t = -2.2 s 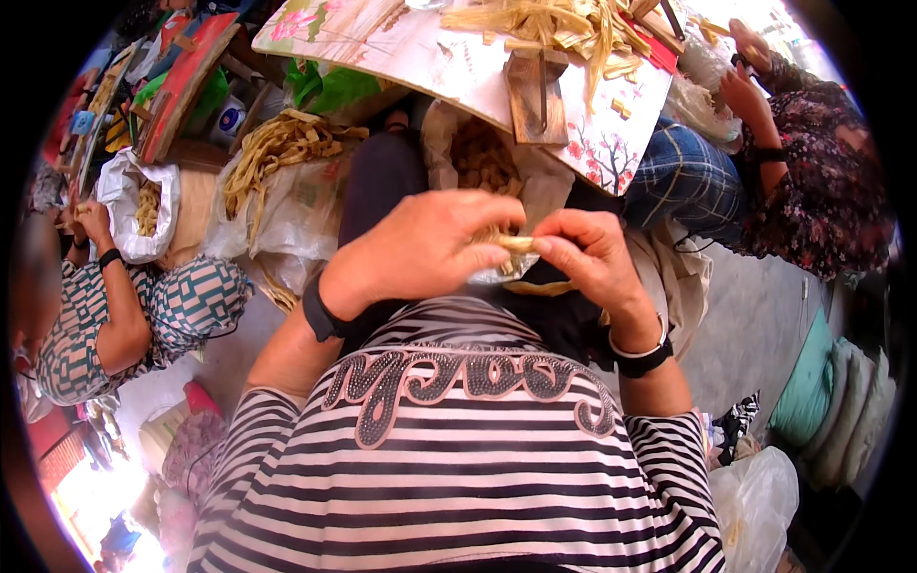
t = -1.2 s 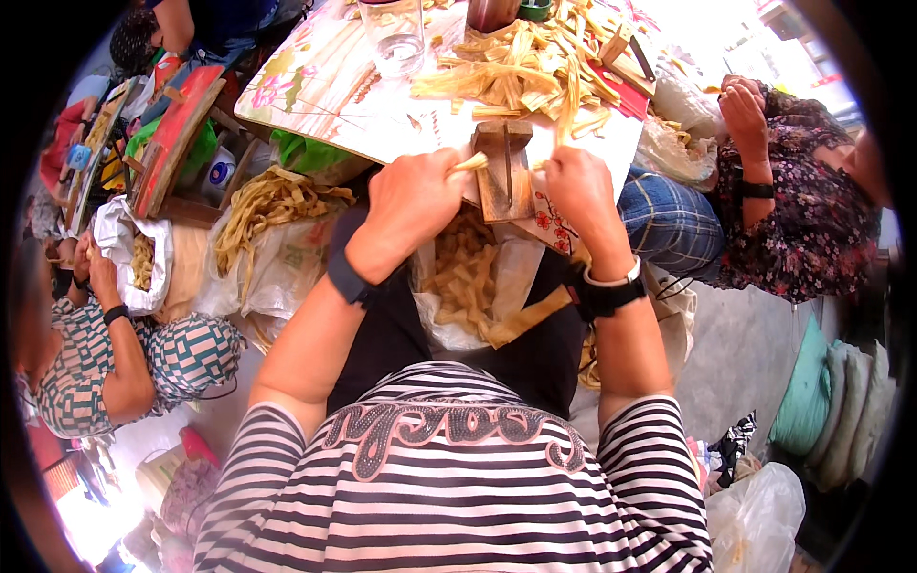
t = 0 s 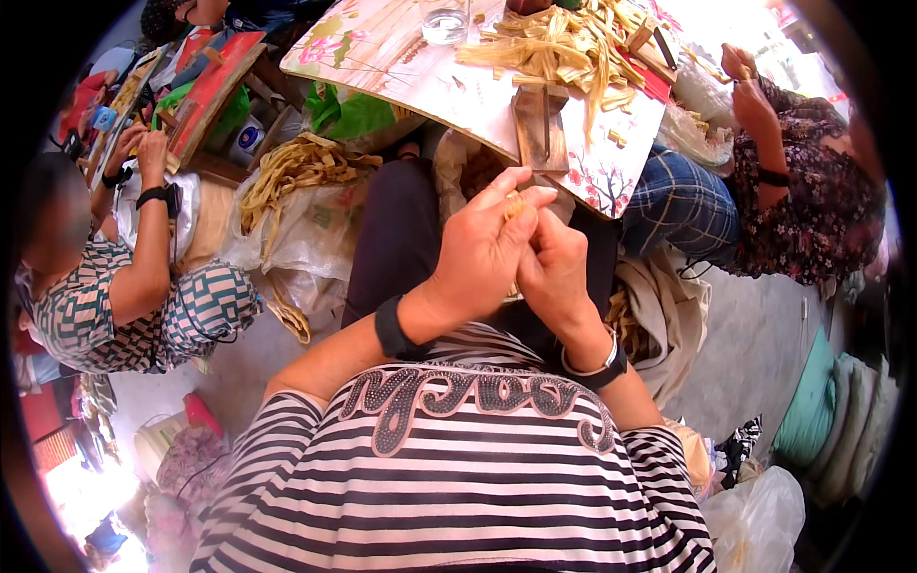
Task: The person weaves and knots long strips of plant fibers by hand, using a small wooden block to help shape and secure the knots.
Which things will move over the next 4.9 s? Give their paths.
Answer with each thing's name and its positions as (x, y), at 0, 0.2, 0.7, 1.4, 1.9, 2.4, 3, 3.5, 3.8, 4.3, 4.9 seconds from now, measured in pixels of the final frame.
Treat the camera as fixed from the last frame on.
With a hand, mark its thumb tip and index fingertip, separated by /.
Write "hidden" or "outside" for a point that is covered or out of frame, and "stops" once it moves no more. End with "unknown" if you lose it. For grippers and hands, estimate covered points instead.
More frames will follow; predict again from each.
yellow plant fiber strip: (514, 211) (534, 217) (516, 245) (534, 238) (533, 249) (514, 288) (596, 227) (521, 223) (479, 227) (529, 221) (516, 265)
left hand: (531, 216)/(542, 191) (499, 228)/(522, 203) (512, 239)/(503, 241) (514, 249)/(494, 241) (498, 242)/(475, 269) (496, 296)/(484, 292) (505, 283)/(505, 281) (515, 186)/(546, 199) (438, 123)/(458, 154) (518, 216)/(522, 189) (501, 246)/(507, 242)
right hand: (509, 228)/(515, 208) (517, 219)/(504, 228) (524, 250)/(521, 252) (548, 244)/(537, 237) (571, 249)/(563, 265) (536, 284)/(531, 293) (617, 193)/(594, 178) (533, 224)/(520, 283) (490, 237)/(485, 262) (501, 225)/(503, 203) (528, 259)/(523, 272)

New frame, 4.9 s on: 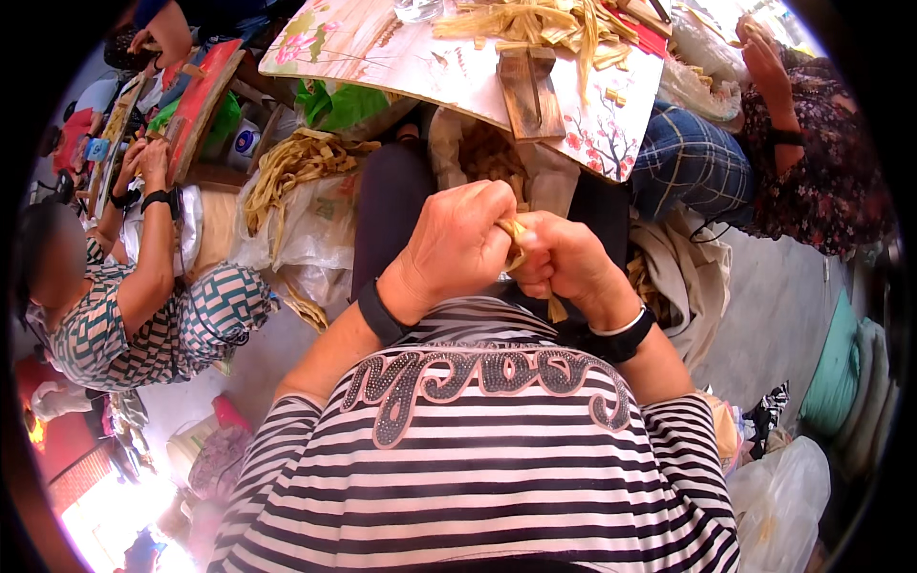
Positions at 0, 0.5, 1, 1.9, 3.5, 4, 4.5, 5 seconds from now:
yellow plant fiber strip: (514, 239) (534, 247) (522, 227) (528, 234) (555, 101) (527, 88) (495, 98) (485, 128)
left hand: (497, 221)/(502, 216) (513, 220)/(513, 217) (534, 254)/(506, 238) (491, 250)/(477, 244) (556, 123)/(532, 85) (500, 93)/(494, 78) (482, 107)/(476, 101) (476, 124)/(489, 113)
right hand: (526, 233)/(523, 246) (551, 254)/(531, 255) (538, 217)/(535, 243) (570, 233)/(576, 253) (607, 45)/(586, 38) (559, 75)/(563, 83) (567, 93)/(575, 99) (597, 107)/(578, 107)

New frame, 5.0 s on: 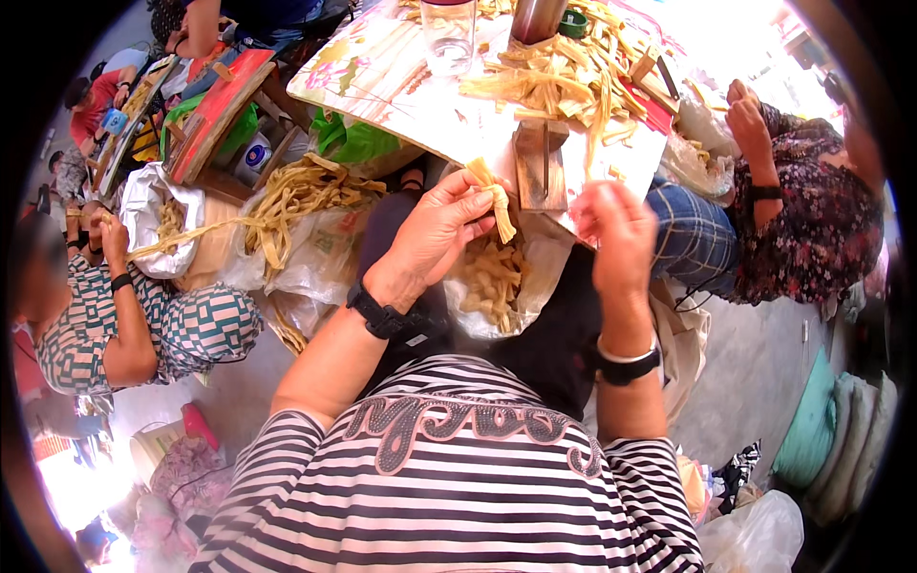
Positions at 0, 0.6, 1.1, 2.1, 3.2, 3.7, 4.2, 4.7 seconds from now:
long yellow plant fiber strip: hidden hidden hidden (628, 363) (788, 356) (540, 273) (550, 265) (555, 282)
white sack of fiber knots: (497, 275) (497, 275) (508, 260) (474, 239) (481, 277) stops
left hand: (487, 194)/(499, 182) (496, 301)/(504, 256) (492, 234)/(487, 202) (471, 294)/(466, 282) (633, 337)/(612, 342) (521, 236)/(504, 224) (558, 384)/(549, 380) (532, 290)/(551, 243)
right hand: (600, 188)/(583, 186) (522, 329)/(523, 306) (557, 313)/(563, 314) (651, 349)/(644, 355) unknown

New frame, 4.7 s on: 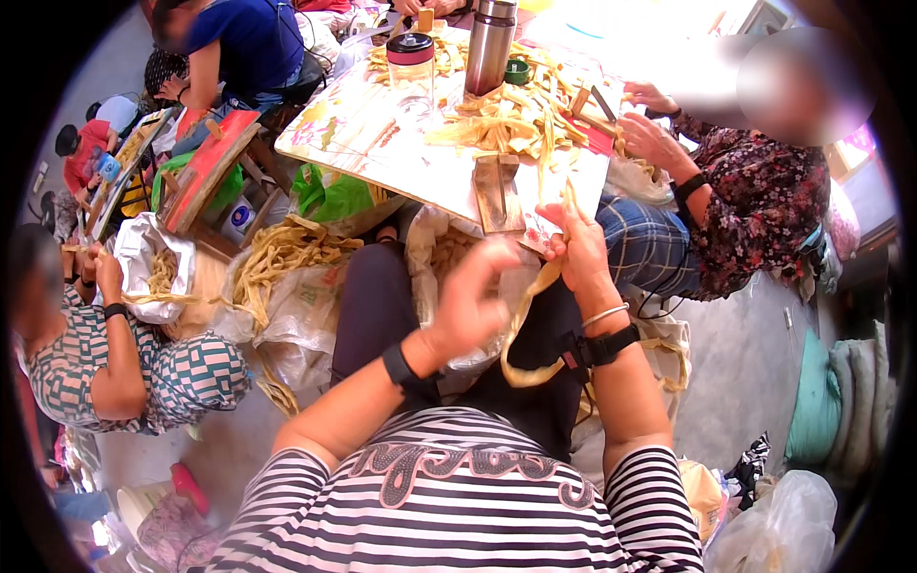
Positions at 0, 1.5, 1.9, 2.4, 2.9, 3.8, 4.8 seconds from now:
long yellow plant fiber strip: (527, 301) (487, 289) (477, 316) (477, 311) (482, 319) (480, 333) (543, 283)
left hand: (504, 300)/(515, 257) (450, 310)/(468, 290) (459, 305)/(463, 303) (465, 301)/(455, 296) (478, 324)/(463, 330) (474, 350)/(466, 336) (472, 219)/(465, 210)
right hand: (570, 205)/(553, 208) (478, 296)/(467, 308) (478, 320)/(478, 324) (496, 320)/(480, 309) (490, 329)/(478, 318) (497, 343)/(500, 347) (527, 208)/(531, 222)

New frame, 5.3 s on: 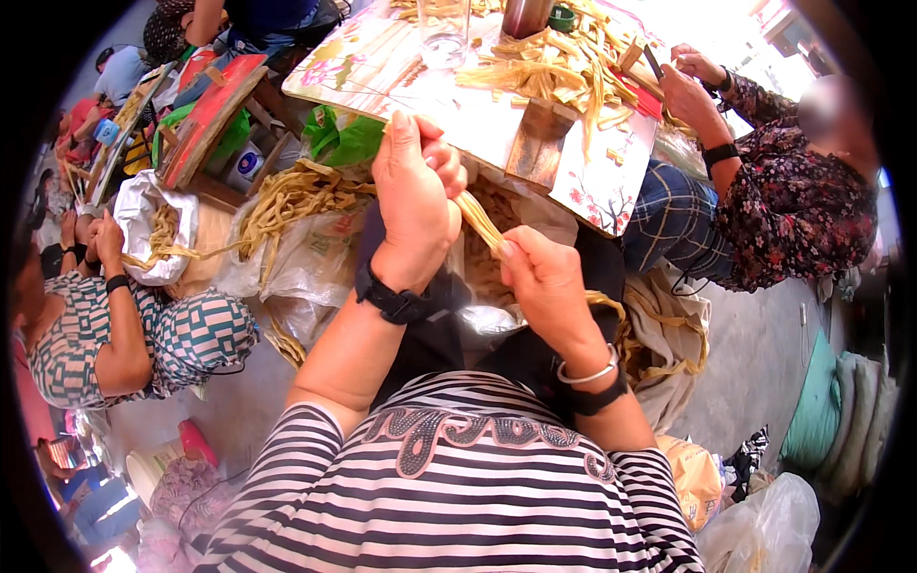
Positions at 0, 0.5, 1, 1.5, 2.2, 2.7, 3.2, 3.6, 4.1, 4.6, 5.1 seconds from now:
long yellow plant fiber strip: (480, 222) (528, 242) (514, 284) (522, 269) (516, 296) (534, 141) (517, 210) (486, 205) (516, 249) (505, 301) (529, 279)
left hand: (403, 120)/(438, 138) (499, 261)/(517, 236) (500, 266)/(494, 265) (521, 283)/(496, 276) (497, 310)/(492, 295) (516, 141)/(511, 136) (514, 185)/(524, 197) (396, 115)/(422, 133) (482, 251)/(504, 229) (489, 287)/(490, 283) (510, 276)/(513, 260)
right hand: (505, 239)/(497, 254) (525, 249)/(512, 258) (521, 286)/(517, 278) (543, 274)/(522, 269) (534, 291)/(540, 291) (559, 147)/(561, 154) (523, 188)/(505, 205) (545, 239)/(519, 242) (522, 246)/(506, 251) (521, 297)/(508, 295) (557, 282)/(529, 270)

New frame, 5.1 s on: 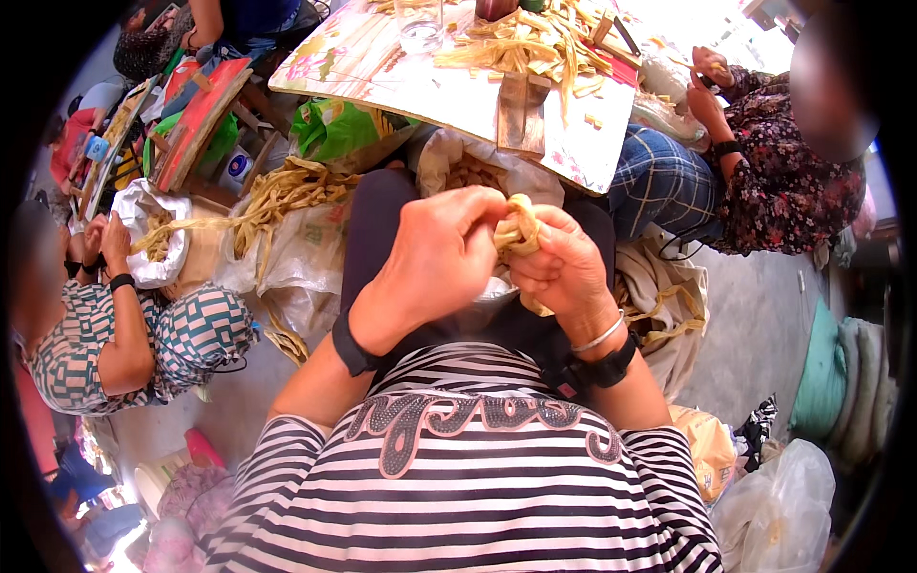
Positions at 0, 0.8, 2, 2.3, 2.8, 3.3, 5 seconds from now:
long yellow plant fiber strip: (517, 226) (504, 253) (554, 138) (537, 147) (477, 180) (527, 161) (544, 230)
left hand: (498, 225)/(499, 208) (460, 237)/(430, 271) (489, 135)/(476, 135) (508, 155)/(517, 143) (361, 105)/(392, 97) (500, 198)/(501, 190) (546, 248)/(524, 266)
right hand: (545, 228)/(516, 218) (547, 250)/(550, 254) (563, 132)/(570, 145) (509, 160)/(501, 175) (521, 217)/(506, 202) (520, 190)/(498, 190) (542, 227)/(535, 213)

